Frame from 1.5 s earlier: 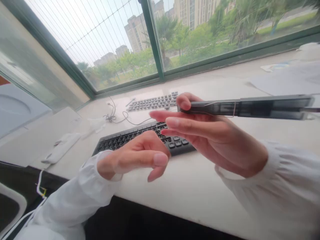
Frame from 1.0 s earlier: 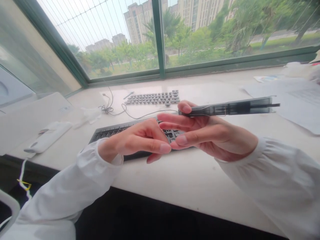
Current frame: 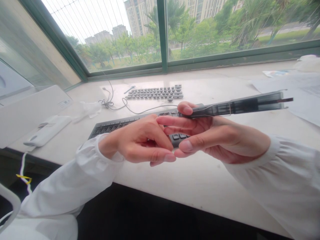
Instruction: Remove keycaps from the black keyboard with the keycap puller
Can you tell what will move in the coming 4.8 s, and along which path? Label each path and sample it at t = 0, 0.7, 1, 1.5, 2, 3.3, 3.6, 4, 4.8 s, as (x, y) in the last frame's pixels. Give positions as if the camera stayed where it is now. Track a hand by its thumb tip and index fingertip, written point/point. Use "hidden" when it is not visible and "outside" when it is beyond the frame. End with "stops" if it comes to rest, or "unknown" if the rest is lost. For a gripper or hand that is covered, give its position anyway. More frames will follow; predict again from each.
black keycap puller: (234, 107) (236, 107) (237, 107) (241, 107) (243, 106) (253, 106) (256, 106) (262, 105) (262, 106)
left hand: (180, 161)/(151, 167) (178, 159)/(150, 169) (179, 159)/(150, 168) (178, 157)/(151, 167) (180, 158)/(152, 167) (179, 150)/(149, 163) (178, 144)/(153, 161) (176, 128)/(155, 151) (174, 129)/(156, 152)
right hand: (183, 151)/(182, 121) (185, 151)/(182, 119) (185, 152)/(183, 117) (186, 151)/(186, 119) (185, 152)/(192, 119) (183, 141)/(193, 114) (179, 136)/(183, 115) (181, 127)/(194, 102) (180, 129)/(194, 101)

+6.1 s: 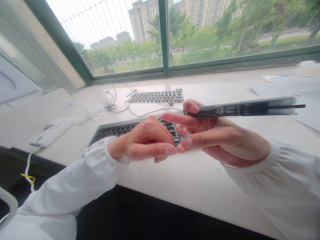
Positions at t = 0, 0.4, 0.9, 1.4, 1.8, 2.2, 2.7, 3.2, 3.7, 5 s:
left hand: (177, 151)/(153, 162) (179, 158)/(155, 163) (175, 160)/(149, 163) (180, 163)/(154, 160) (181, 163)/(153, 160) (180, 163)/(153, 160) (182, 164)/(154, 161) (180, 163)/(156, 164) (181, 163)/(156, 165) (178, 159)/(153, 165)
right hand: (183, 144)/(173, 120) (184, 145)/(175, 118) (185, 147)/(178, 118) (186, 153)/(179, 125) (188, 155)/(181, 128) (189, 154)/(190, 123) (189, 154)/(189, 123) (189, 155)/(187, 125) (187, 154)/(181, 125) (184, 153)/(186, 124)

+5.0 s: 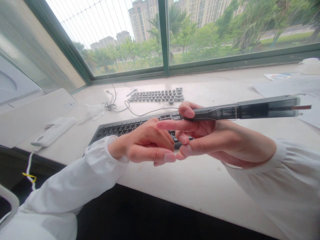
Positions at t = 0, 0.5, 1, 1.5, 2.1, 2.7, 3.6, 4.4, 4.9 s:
right hand: (182, 153)/(185, 124) (182, 150)/(192, 120) (182, 149)/(176, 124) (182, 151)/(170, 125) (182, 153)/(171, 128) (185, 154)/(183, 123) (184, 155)/(181, 124) (184, 156)/(185, 127) (184, 156)/(183, 125)

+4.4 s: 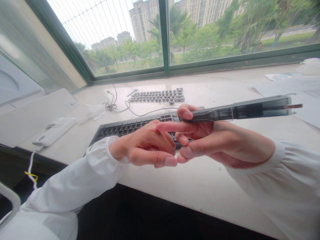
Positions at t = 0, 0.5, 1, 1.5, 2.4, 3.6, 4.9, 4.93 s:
left hand: (178, 163)/(153, 165) (177, 161)/(151, 169) (177, 159)/(152, 167) (177, 157)/(153, 168) (174, 152)/(153, 165) (177, 156)/(151, 168) (176, 165)/(150, 164) (176, 164)/(150, 164)
right hand: (184, 155)/(185, 127) (184, 155)/(183, 125) (181, 153)/(173, 133) (180, 150)/(181, 127) (178, 147)/(181, 124) (179, 151)/(169, 124) (182, 156)/(172, 131) (182, 156)/(173, 131)

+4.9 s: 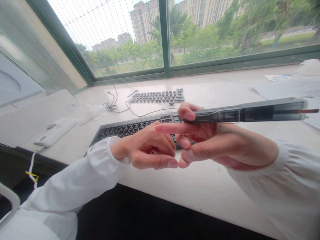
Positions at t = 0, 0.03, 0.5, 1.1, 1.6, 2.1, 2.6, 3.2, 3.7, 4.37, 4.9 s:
black keycap puller: (246, 113) (247, 114) (239, 111) (239, 111) (239, 111) (238, 111) (238, 111) (242, 112) (244, 112) stops
left hand: (178, 165)/(152, 164) (178, 165)/(152, 165) (182, 167)/(152, 163) (181, 167)/(153, 162) (181, 165)/(154, 167) (180, 165)/(153, 167) (180, 164)/(152, 168) (179, 162)/(154, 170) (179, 160)/(155, 170) (178, 159)/(155, 170) (176, 157)/(153, 169)
right hand: (185, 157)/(175, 132) (185, 157)/(175, 132) (187, 155)/(187, 125) (189, 155)/(189, 123) (188, 155)/(189, 122) (186, 155)/(187, 123) (186, 154)/(179, 123) (186, 155)/(190, 124) (185, 155)/(189, 126) (183, 153)/(171, 128) (184, 151)/(170, 125)

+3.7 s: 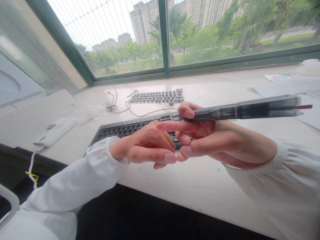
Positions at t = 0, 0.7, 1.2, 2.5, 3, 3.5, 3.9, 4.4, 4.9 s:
right hand: (185, 154)/(188, 126) (182, 152)/(170, 127) (183, 150)/(169, 125) (180, 150)/(179, 128) (183, 153)/(173, 129) (182, 151)/(172, 126) (182, 149)/(170, 125) (182, 152)/(179, 127) (181, 152)/(167, 126)

